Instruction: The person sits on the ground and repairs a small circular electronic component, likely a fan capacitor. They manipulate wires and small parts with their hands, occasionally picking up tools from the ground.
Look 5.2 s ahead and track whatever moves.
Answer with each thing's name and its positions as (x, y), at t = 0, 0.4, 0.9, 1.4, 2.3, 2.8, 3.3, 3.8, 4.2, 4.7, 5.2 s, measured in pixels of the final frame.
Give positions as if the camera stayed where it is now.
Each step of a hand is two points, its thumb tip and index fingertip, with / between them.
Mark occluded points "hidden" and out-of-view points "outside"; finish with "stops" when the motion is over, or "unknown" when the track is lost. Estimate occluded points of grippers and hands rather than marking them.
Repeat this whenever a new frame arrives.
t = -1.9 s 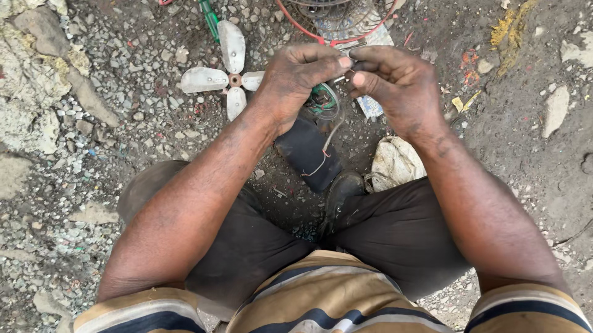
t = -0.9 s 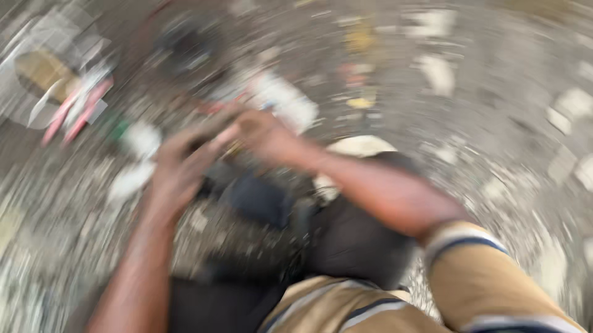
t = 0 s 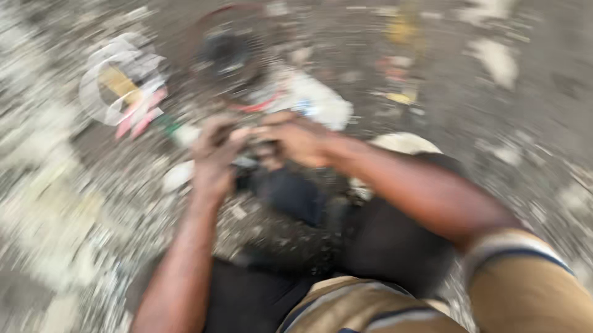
round metal motor end cap with green plate and grey cable: (232, 157) (245, 154) (249, 148) (232, 153) (228, 157) (233, 152) (236, 150) (233, 148) (240, 144) stops
left hand: (243, 137)/(235, 121) (246, 128)/(244, 116) (254, 123)/(249, 111) (223, 120)/(227, 121) (198, 124)/(219, 128) (208, 125)/(231, 129) (237, 132)/(237, 131) (223, 128)/(225, 130) (232, 123)/(231, 122) (241, 129)/(239, 126) (241, 130)/(239, 128)
right hand: (253, 128)/(242, 141) (267, 120)/(276, 138) (267, 109)/(267, 112) (263, 102)/(261, 91) (236, 129)/(235, 128) (241, 127)/(239, 123) (244, 123)/(241, 120) (249, 122)/(242, 111) (248, 130)/(248, 125) (241, 133)/(237, 131) (249, 127)/(248, 122)

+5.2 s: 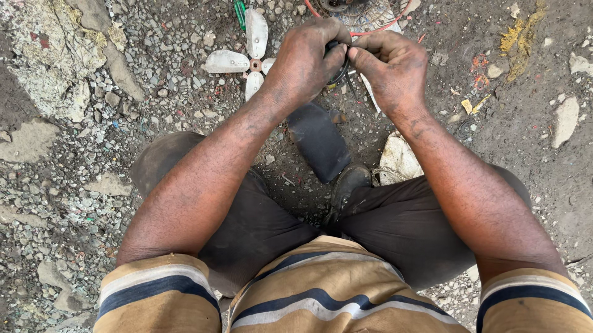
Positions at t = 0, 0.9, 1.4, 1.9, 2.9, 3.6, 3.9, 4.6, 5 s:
round metal motor end cap with green plate and grey cable: (334, 63) (331, 62) (335, 56) (335, 64) (338, 66) (340, 71) stops
left hand: (344, 49)/(343, 46) (345, 53)/(344, 47) (350, 54)/(348, 49) (349, 48)/(348, 41) (355, 58)/(351, 55) (357, 63)/(354, 54) (352, 54)/(352, 47) stops
right hand: (353, 51)/(355, 44) (353, 52)/(353, 48) (360, 50)/(360, 48) (360, 49)/(361, 39) (372, 53)/(372, 49) (364, 60)/(362, 56) (367, 62)/(371, 50) (368, 56)/(376, 51) (370, 69)/(375, 55)

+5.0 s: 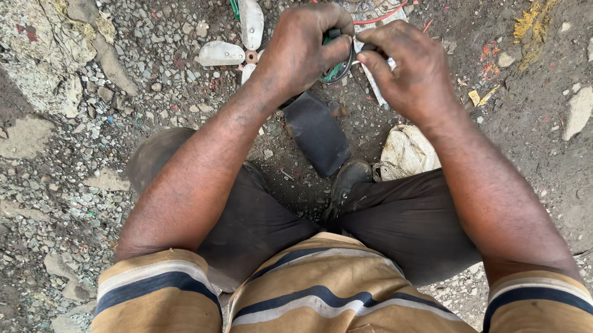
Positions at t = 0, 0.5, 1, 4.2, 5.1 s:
round metal motor end cap with green plate and grey cable: (334, 60) (334, 60) (336, 60) (232, 10) (237, 9)
left hand: (346, 44)/(344, 36) (351, 44)/(348, 38) (352, 42)/(352, 34) outside outside
right hand: (362, 60)/(367, 44) (371, 43)/(367, 44) (365, 43)/(363, 60) outside (294, 0)/outside

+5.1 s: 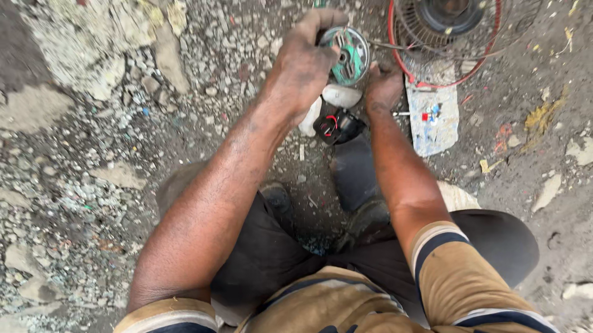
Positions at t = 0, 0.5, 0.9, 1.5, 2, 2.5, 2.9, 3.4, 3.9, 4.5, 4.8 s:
round metal motor end cap with green plate and grey cable: (342, 56) (351, 58) (403, 84) (456, 132) (472, 140) (475, 139) (477, 142) (470, 140) (464, 147) (455, 134) (458, 137)
left hand: (341, 45)/(348, 10) (342, 77)/(366, 25) (400, 89)/(414, 59) (458, 144)/(496, 116) (470, 154)/(512, 124) (470, 151)/(514, 124) (475, 154)/(512, 126) (482, 148)/(501, 123) (486, 147)/(472, 145) (477, 130)/(471, 125) (475, 138)/(476, 132)
right hand: (369, 47)/(383, 48) (384, 57)/(387, 57) (448, 88)/(453, 80) (458, 149)/(468, 137) (474, 153)/(487, 149) (472, 159)/(487, 150) (487, 154)/(493, 154) (525, 166)/(526, 162) (495, 151)/(503, 150) (475, 150)/(481, 143) (469, 149)/(474, 143)

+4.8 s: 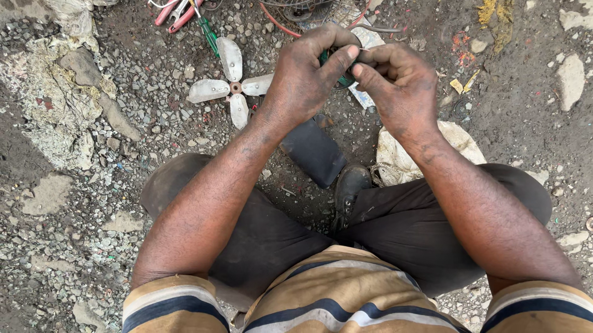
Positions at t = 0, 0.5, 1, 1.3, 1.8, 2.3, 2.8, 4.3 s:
round metal motor end cap with green plate and grey cable: (339, 63) (338, 64) (339, 70) (336, 68) (335, 66) (334, 66) hidden (339, 41)
left hand: (351, 55)/(353, 49) (351, 53)/(350, 46) (346, 59)/(344, 60) (345, 57)/(343, 59) (344, 65)/(342, 58) (342, 62)/(338, 58) (342, 58)/(337, 55) (329, 53)/(333, 46)
right hand: (357, 68)/(362, 60) (358, 66)/(361, 61) (350, 67)/(355, 63) (348, 67)/(353, 63) (350, 67)/(353, 65) (344, 71)/(348, 66) (344, 63)/(350, 60) (350, 55)/(350, 57)

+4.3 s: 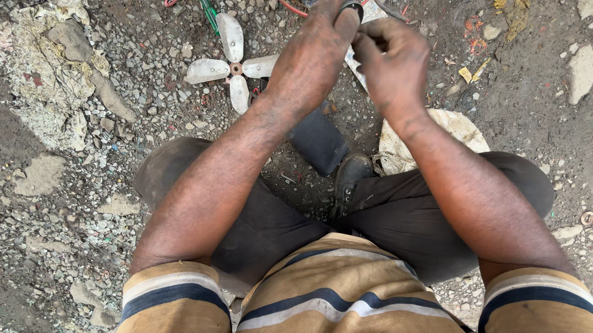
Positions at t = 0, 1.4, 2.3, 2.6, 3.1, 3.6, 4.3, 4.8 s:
round metal motor end cap with green plate and grey cable: (348, 20) (358, 25) (345, 36) (364, 25) (355, 18) (345, 33) (343, 26) (340, 34)
left hand: (337, 34)/(342, 26) (352, 36)/(347, 21) (343, 41)/(343, 42) (353, 46)/(352, 25) (340, 31)/(343, 20) (345, 36)/(343, 36) (331, 31)/(339, 24) (331, 43)/(335, 28)
right hand: (360, 36)/(359, 39) (365, 40)/(357, 49) (350, 51)/(355, 44) (368, 32)/(361, 35) (354, 34)/(356, 44) (351, 47)/(354, 39) (358, 44)/(359, 31) (348, 41)/(345, 48)

